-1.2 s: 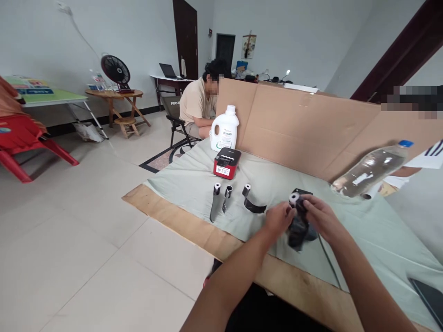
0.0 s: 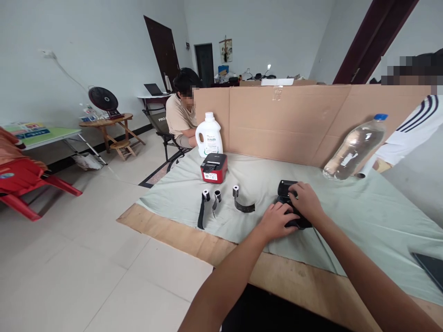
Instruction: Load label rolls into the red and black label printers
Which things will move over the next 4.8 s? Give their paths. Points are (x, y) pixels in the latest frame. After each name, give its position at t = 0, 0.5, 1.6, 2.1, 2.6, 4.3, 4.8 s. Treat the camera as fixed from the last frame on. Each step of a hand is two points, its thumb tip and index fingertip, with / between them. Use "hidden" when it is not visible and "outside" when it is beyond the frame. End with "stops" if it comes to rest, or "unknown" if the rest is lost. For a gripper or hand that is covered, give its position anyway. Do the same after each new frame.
black label printer: (291, 204) (291, 209) (288, 210) (289, 211) (290, 210) hidden (353, 208)
left hand: (298, 227)/(299, 218) (298, 230)/(302, 228) (298, 233)/(303, 231) (296, 232)/(303, 231) (298, 231)/(303, 231) (300, 228)/(304, 229) (203, 161)/(204, 161)
right hand: (291, 193)/(288, 191) (298, 205)/(289, 199) (279, 207)/(289, 200) (285, 211)/(292, 197) (289, 207)/(291, 191) unknown

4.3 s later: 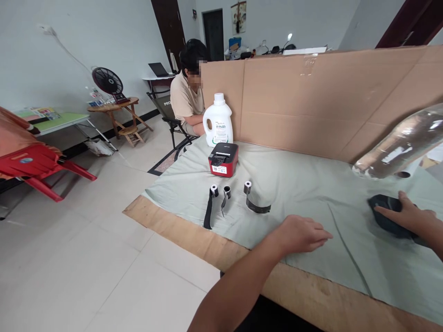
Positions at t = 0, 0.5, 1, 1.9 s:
red label printer with black lid: (224, 160) (224, 159) (241, 155) (315, 205)
left hand: (327, 240)/(331, 240) (211, 152)/(213, 152) (229, 150)/(231, 151) (294, 198)/(293, 192)

